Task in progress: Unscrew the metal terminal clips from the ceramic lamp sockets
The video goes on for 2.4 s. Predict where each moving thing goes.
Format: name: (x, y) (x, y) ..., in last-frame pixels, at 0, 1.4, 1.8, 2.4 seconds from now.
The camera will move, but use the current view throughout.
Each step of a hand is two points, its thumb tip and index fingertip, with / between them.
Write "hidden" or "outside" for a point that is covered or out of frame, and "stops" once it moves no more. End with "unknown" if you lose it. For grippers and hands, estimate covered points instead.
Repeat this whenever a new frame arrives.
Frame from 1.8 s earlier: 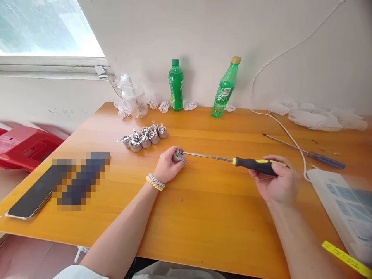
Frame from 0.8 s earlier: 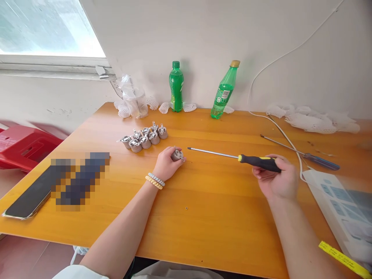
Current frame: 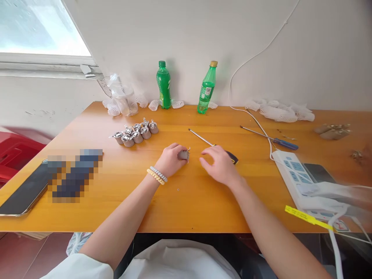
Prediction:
ceramic lamp socket: (183, 155) (179, 165) stops
black smartphone with light rim: (29, 188) (38, 180) (34, 184) (35, 185)
left hand: (185, 160)/(187, 152) (28, 200)/(23, 185) (35, 193)/(3, 190) (25, 215)/outside
right hand: (203, 158)/(202, 155) (210, 158)/(209, 159) stops

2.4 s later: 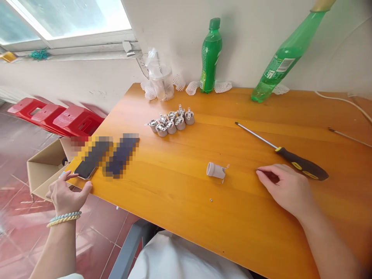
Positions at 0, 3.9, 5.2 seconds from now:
left hand: (89, 180)/(74, 172) (83, 170)/(85, 158) (82, 168)/(84, 158)

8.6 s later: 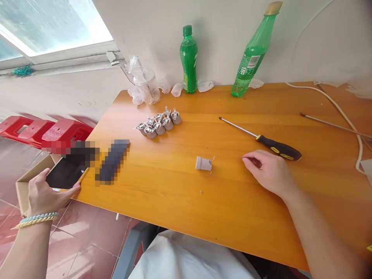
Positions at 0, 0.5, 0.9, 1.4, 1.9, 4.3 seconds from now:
black smartphone with light rim: (70, 168) (72, 167) (73, 167) (74, 168) hidden (77, 170)

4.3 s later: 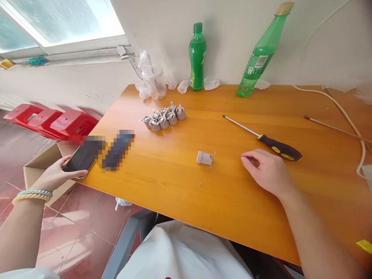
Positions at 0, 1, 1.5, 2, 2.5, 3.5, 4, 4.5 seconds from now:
left hand: (85, 170)/(79, 159) (75, 154)/(65, 163) (83, 155)/(70, 165) (79, 152)/(68, 165) (77, 163)/(73, 161) unknown

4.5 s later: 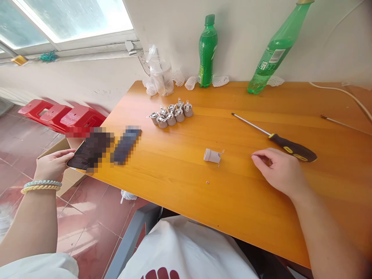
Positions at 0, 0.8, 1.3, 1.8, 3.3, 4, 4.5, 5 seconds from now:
ceramic lamp socket: (212, 157) (212, 157) (212, 157) (212, 157) (215, 154) (214, 154) (215, 153) (212, 143)
black smartphone with light rim: (90, 152) (90, 152) (95, 154) (98, 152) (102, 149) stops
left hand: (77, 154)/(75, 151) (77, 154)/(75, 151) (94, 156)/(87, 154) (108, 151)/(96, 151) (216, 161)/(219, 152) (217, 161)/(219, 151) (219, 161)/(221, 150) (218, 151)/(205, 123)
right hand: (255, 157)/(253, 159) (255, 159)/(253, 159) (255, 158)/(253, 159) (258, 158)/(255, 160) (232, 149)/(232, 149) (226, 163)/(226, 164) (233, 158)/(228, 160) (232, 158)/(227, 156)

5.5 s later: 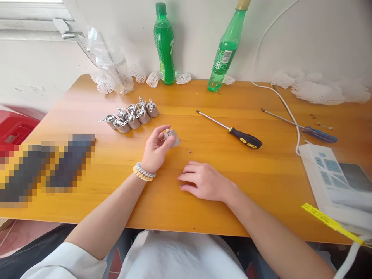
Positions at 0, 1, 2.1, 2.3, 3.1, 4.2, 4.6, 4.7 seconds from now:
ceramic lamp socket: (171, 139) (185, 153) (194, 155) (194, 153) (198, 159) (181, 155) stops
tiny metal nut: (180, 184) (193, 156) hidden hidden hidden hidden hidden hidden
left hand: (174, 138)/(169, 128) (183, 138)/(185, 140) (195, 151)/(197, 146) (193, 150)/(196, 145) (189, 167)/(192, 146) (176, 157)/(185, 147) stops
right hand: (183, 185)/(182, 185) (196, 159)/(192, 158) (199, 158)/(194, 158) (200, 160)/(195, 156) (197, 166)/(194, 151) (203, 150)/(199, 148) (197, 152)/(192, 150) (197, 152)/(193, 150)

